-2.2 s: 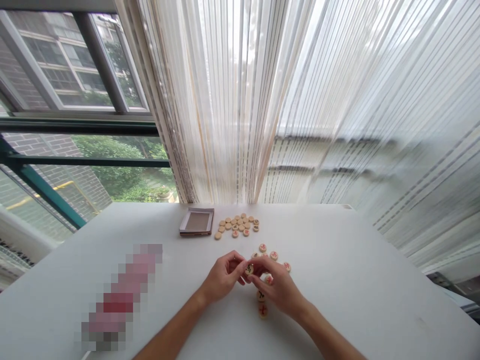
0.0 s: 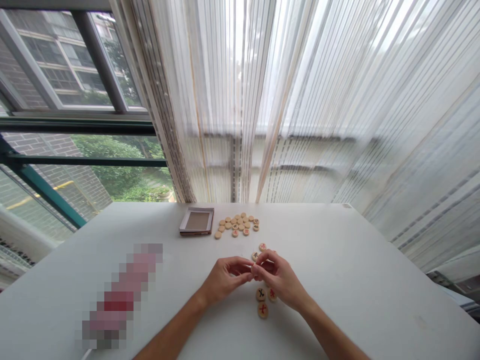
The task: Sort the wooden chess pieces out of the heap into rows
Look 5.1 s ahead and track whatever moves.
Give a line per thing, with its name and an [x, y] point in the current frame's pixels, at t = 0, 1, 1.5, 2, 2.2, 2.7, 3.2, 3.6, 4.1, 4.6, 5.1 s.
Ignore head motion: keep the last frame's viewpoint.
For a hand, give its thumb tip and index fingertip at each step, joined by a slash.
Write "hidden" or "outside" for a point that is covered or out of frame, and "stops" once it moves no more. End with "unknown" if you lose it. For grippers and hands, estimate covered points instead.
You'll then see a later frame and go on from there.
round wooden chess piece with black character: [253, 268] [252, 273] [252, 279] [254, 281] [256, 281] stops
left hand: [256, 276]/[256, 266] [255, 282]/[254, 270] [254, 289]/[252, 277] [254, 285]/[255, 282] [255, 285]/[257, 283] [257, 285]/[260, 284] [259, 286]/[261, 285] [259, 285]/[261, 285] [262, 294]/[261, 286] [267, 312]/[265, 304] [263, 300]/[263, 293]
right hand: [255, 267]/[258, 268] [263, 257]/[261, 258] [277, 245]/[274, 244] [286, 236]/[284, 238] [285, 236]/[283, 238] [282, 238]/[280, 241] stops

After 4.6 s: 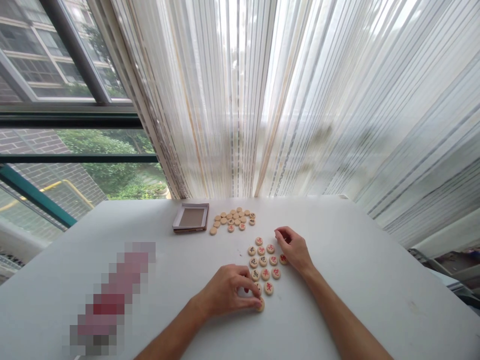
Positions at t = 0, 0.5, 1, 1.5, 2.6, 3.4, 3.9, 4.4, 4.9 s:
round wooden chess piece with black character: [213, 231] [213, 231] [213, 231] hidden hidden hidden [246, 259] stops
left hand: [263, 306]/[261, 298] [259, 294]/[260, 287] [235, 240]/[238, 241] [229, 220]/[232, 216] [228, 246]/[232, 242] [246, 264]/[244, 264] [244, 263]/[242, 256] stops
right hand: [276, 231]/[275, 234] [277, 231]/[275, 234] [277, 231]/[275, 234] [277, 231]/[275, 233] [268, 242]/[264, 242] [246, 267]/[244, 266] [247, 268]/[243, 258] [251, 263]/[243, 251] [251, 259]/[247, 255]

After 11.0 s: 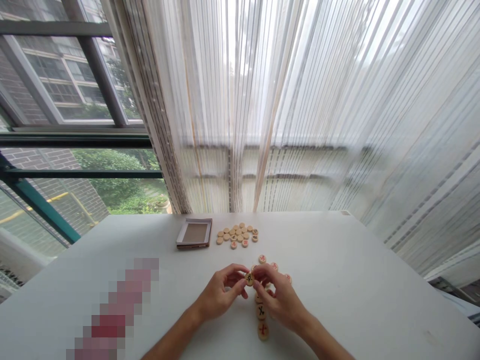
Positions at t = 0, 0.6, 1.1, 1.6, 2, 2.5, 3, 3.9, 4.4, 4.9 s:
round wooden chess piece with black character: [250, 279] [248, 285] [249, 283] [250, 283] [249, 288] [244, 273] [245, 273] stops
left hand: [248, 281]/[251, 274] [251, 288]/[246, 283] [248, 281]/[250, 279] [253, 291]/[253, 279] [254, 298]/[253, 286] [245, 279]/[243, 271] [244, 277]/[249, 272] [243, 274]/[250, 267] [232, 260]/[226, 240] [227, 262]/[232, 259]
right hand: [255, 281]/[252, 279] [250, 294]/[250, 292] [251, 289]/[252, 285] [253, 284]/[253, 283] [251, 286]/[253, 291] [290, 244]/[288, 245] [288, 243]/[287, 246] [287, 243]/[286, 247] [287, 244]/[285, 247] [276, 256]/[274, 258]

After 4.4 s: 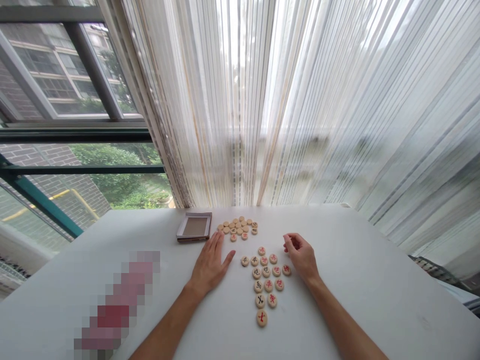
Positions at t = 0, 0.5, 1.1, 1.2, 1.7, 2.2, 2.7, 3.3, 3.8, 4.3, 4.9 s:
round wooden chess piece with black character: hidden hidden [249, 274] [249, 275] [247, 270] [228, 251] [238, 259] [248, 272] stops
left hand: [231, 252]/[225, 233] [226, 254]/[231, 251] [247, 270]/[245, 273] [247, 269]/[247, 274] [247, 268]/[243, 268] [230, 250]/[229, 246] [238, 259]/[238, 252] [249, 281]/[250, 267] stops
right hand: [285, 236]/[284, 239] [274, 247]/[272, 249] [250, 282]/[246, 271] [250, 281]/[245, 273] [251, 277]/[245, 265] [271, 254]/[265, 250] [274, 252]/[269, 249] [255, 276]/[248, 269] [252, 274]/[247, 268] [253, 272]/[247, 266] [251, 275]/[249, 271]

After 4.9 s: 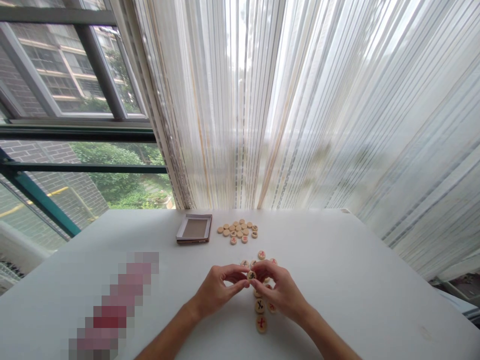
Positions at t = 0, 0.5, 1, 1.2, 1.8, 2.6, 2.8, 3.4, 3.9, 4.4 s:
round wooden chess piece with black character: [251, 276] [249, 283] [249, 279] [247, 276] [249, 274] [248, 275] [248, 276] [249, 276] [245, 267] [236, 266]
left hand: [250, 284]/[253, 271] [250, 289]/[255, 281] [249, 286]/[251, 274] [249, 285]/[248, 273] [247, 273]/[248, 272] [252, 282]/[246, 272] [253, 281]/[246, 275] [249, 274]/[250, 274] [245, 269]/[245, 261] [242, 266]/[238, 263]
right hand: [253, 280]/[251, 276] [251, 278]/[251, 283] [253, 275]/[249, 276] [252, 277]/[249, 275] [253, 279]/[250, 272] [252, 282]/[248, 276] [252, 284]/[247, 278] [251, 283]/[250, 278] [261, 268]/[256, 262] [284, 245]/[282, 242]

